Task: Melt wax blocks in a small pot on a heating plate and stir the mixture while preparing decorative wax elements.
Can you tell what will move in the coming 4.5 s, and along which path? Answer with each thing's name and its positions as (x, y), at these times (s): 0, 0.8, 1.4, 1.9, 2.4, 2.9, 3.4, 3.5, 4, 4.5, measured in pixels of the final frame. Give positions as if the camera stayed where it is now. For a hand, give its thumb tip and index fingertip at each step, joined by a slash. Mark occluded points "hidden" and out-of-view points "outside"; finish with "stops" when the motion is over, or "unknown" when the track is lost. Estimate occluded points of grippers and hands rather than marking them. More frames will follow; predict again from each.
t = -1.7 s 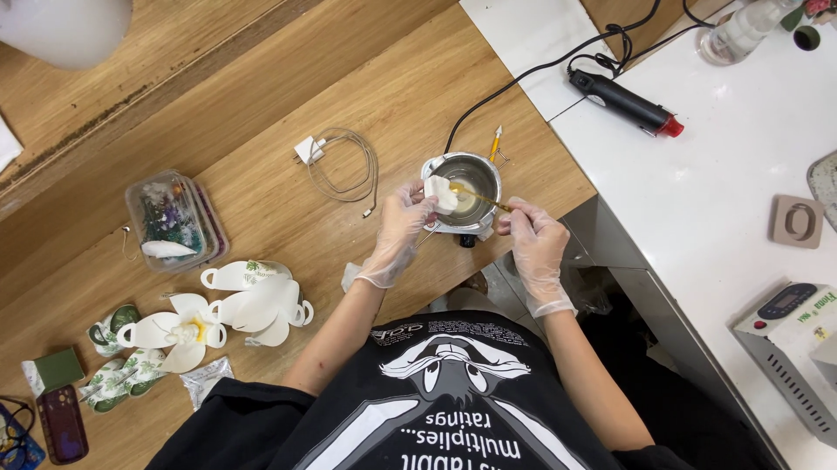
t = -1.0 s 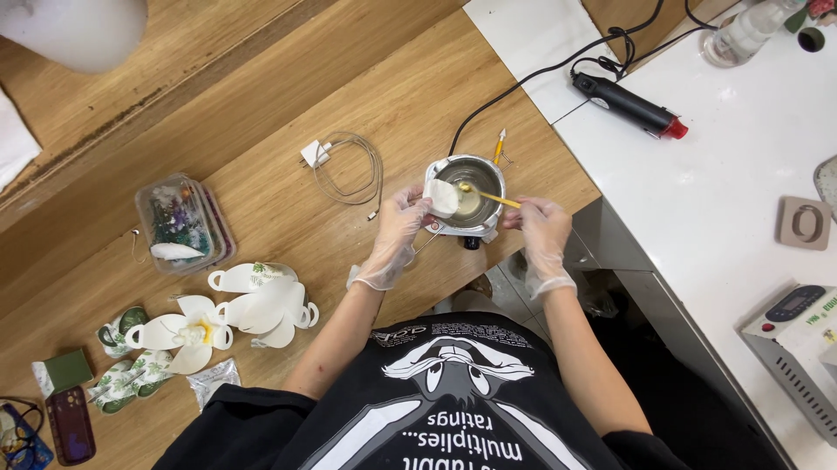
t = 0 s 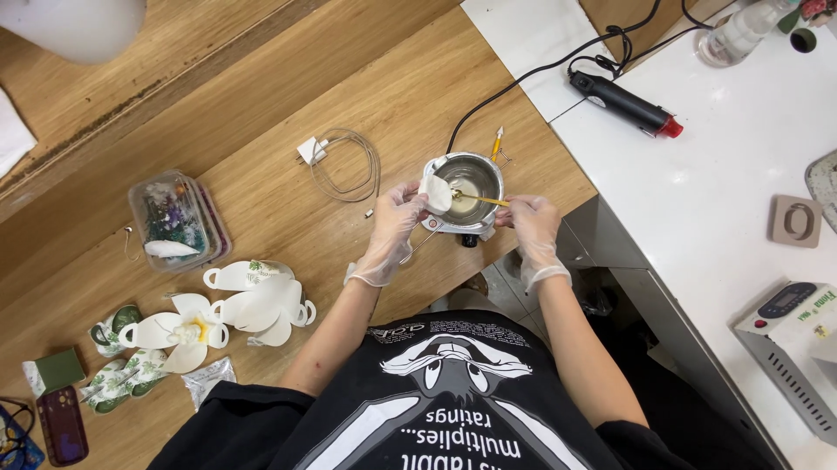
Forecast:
white petal mold: (437, 193) (441, 183) (434, 182) (440, 177) (440, 186) (450, 184) (447, 183) (443, 183) (438, 189) (454, 194)
long gold spoon: (483, 198) (503, 195) (488, 200) (485, 209) (484, 198) (476, 204) (484, 199) (494, 192) (488, 193) (474, 198)
left hand: (425, 192)/(427, 183) (437, 195)/(427, 174) (434, 194)/(413, 165) (441, 193)/(417, 164) (425, 187)/(427, 180) stops
right hand: (515, 201)/(508, 199) (536, 206)/(528, 198) (524, 213)/(517, 207) (520, 224)/(512, 216) (514, 202)/(507, 197) (512, 223)/(505, 214) (509, 221)/(505, 209) (519, 210)/(516, 197) (520, 203)/(513, 198) (508, 219)/(501, 209)

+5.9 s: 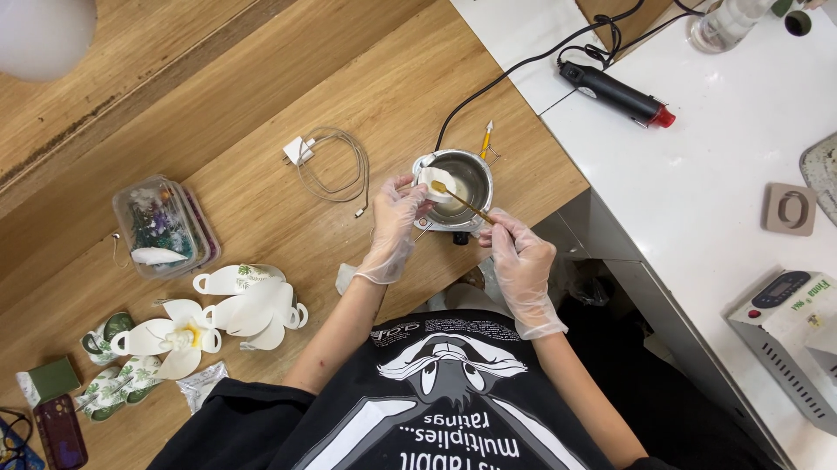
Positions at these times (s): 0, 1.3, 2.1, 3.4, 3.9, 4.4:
long gold spoon: (466, 204) (472, 199) (473, 192) (470, 198) (490, 194) (477, 190)
right hand: (498, 226)/(491, 214) (505, 217)/(499, 208) (516, 208)/(507, 199) (513, 207)/(505, 201) (523, 208)/(516, 199) (510, 197)/(503, 193)

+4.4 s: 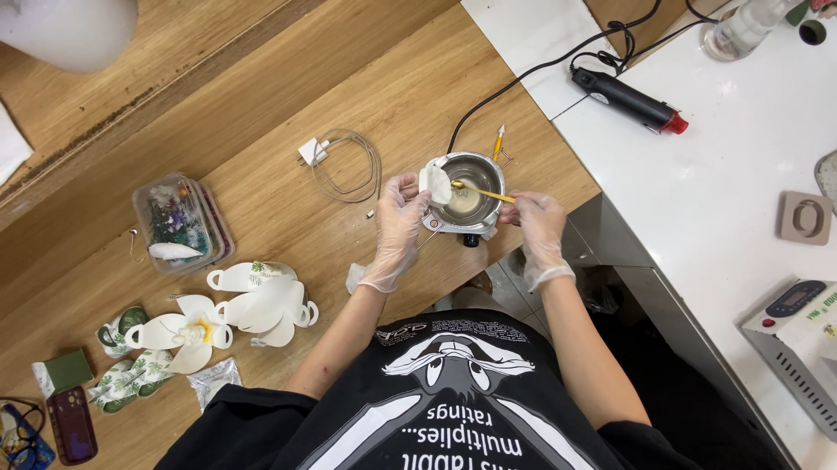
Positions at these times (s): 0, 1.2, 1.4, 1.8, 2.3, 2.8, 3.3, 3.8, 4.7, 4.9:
white petal mold: (435, 184) (440, 184) (441, 186) (457, 193) (449, 198) (456, 201) (448, 203) (458, 201) (444, 192) (446, 189)
left hand: (428, 191)/(416, 176) (432, 191)/(423, 175) (424, 189)/(416, 178) (433, 190)/(428, 182) (432, 193)/(426, 185) (435, 195)/(432, 188) (430, 198)/(426, 189) (436, 197)/(434, 187) (434, 199)/(420, 179) (434, 197)/(420, 178)
right hand: (518, 199)/(511, 195) (518, 199)/(510, 194) (536, 194)/(529, 190) (519, 204)/(512, 196) (517, 190)/(510, 185) (518, 205)/(511, 199) (516, 187)/(509, 184) (518, 204)/(510, 199) (526, 197)/(519, 193) (529, 209)/(520, 201)

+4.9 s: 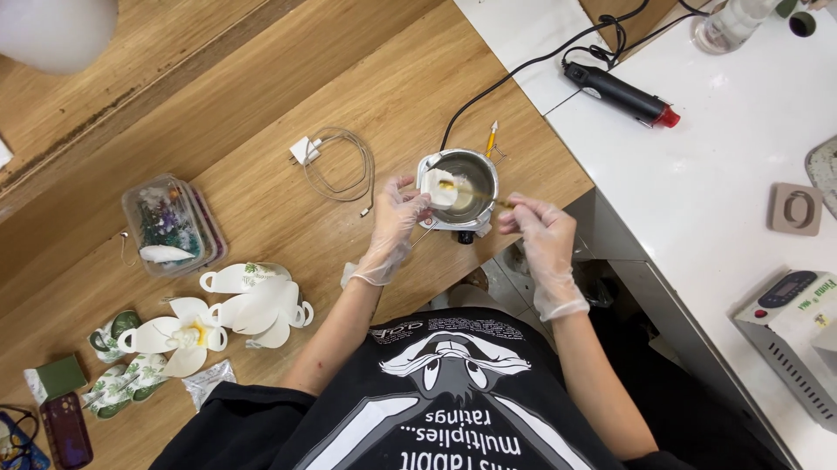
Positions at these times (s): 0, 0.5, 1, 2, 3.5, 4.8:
long gold spoon: (476, 195) (495, 189) (486, 184) (495, 186) (480, 190) (479, 207)
right hand: (522, 207)/(513, 199) (521, 196)/(516, 188) (523, 195)/(516, 188) (519, 195)/(512, 184) (513, 191)/(505, 188) (507, 231)/(505, 219)

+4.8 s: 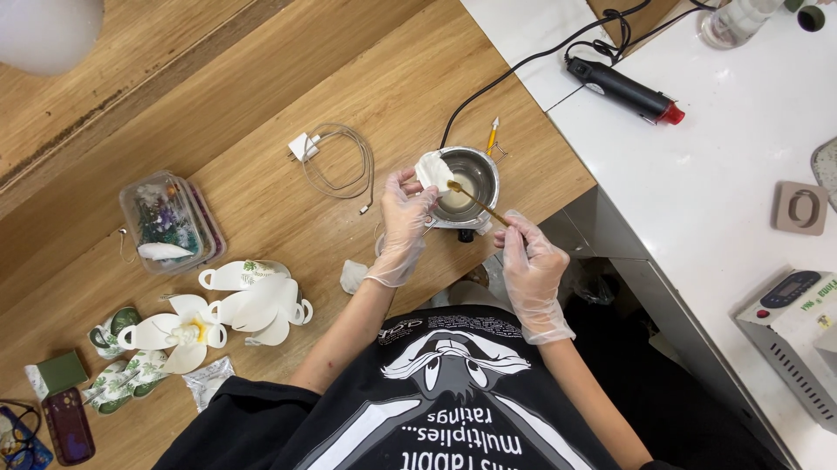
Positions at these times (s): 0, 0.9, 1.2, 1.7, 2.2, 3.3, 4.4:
white petal mold: (434, 172) (426, 179) (437, 175) (437, 177) (436, 182) (437, 191) (448, 184)
long gold spoon: (480, 204) (489, 185) (477, 203) (497, 191) (487, 182) (489, 183) (470, 207)
left hand: (435, 188)/(416, 170) (424, 193)/(408, 175) (436, 189)/(420, 174) (437, 191)/(420, 174) (429, 194)/(415, 177) (419, 197)/(410, 182) (427, 184)/(420, 176)
right hand: (509, 228)/(506, 216) (526, 197)/(517, 191) (512, 224)/(506, 215) (522, 204)/(519, 192) (523, 196)/(516, 189) (524, 194)/(516, 189) (506, 232)/(498, 221)

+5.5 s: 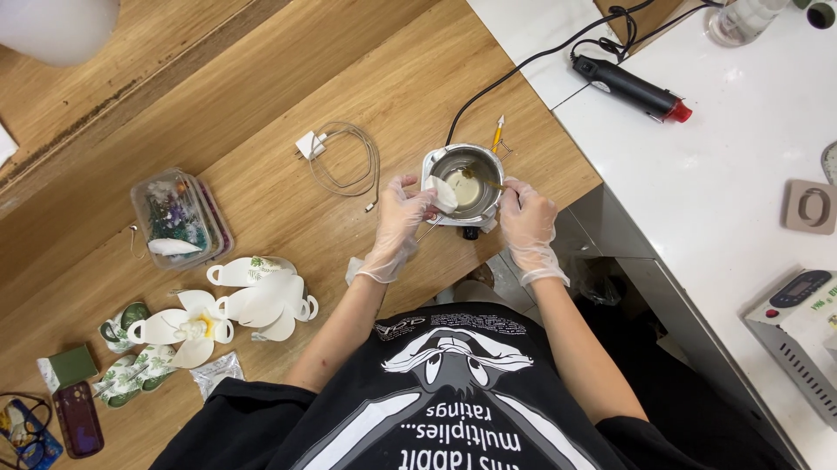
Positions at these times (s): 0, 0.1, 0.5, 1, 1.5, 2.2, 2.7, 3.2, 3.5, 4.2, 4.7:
white petal mold: (441, 195) (441, 196) (450, 194) (450, 191) (442, 194) (454, 196) (446, 198) (444, 193) (443, 191) (437, 176) (440, 178)
right hand: (511, 188)/(509, 181) (511, 189)/(505, 184) (517, 201)/(509, 194) (521, 200)/(514, 192) (521, 195)/(514, 191) (524, 204)/(517, 196) (518, 188)/(511, 183) (519, 200)/(512, 193) (524, 193)/(518, 185) (528, 202)/(522, 195) (520, 208)/(516, 196)

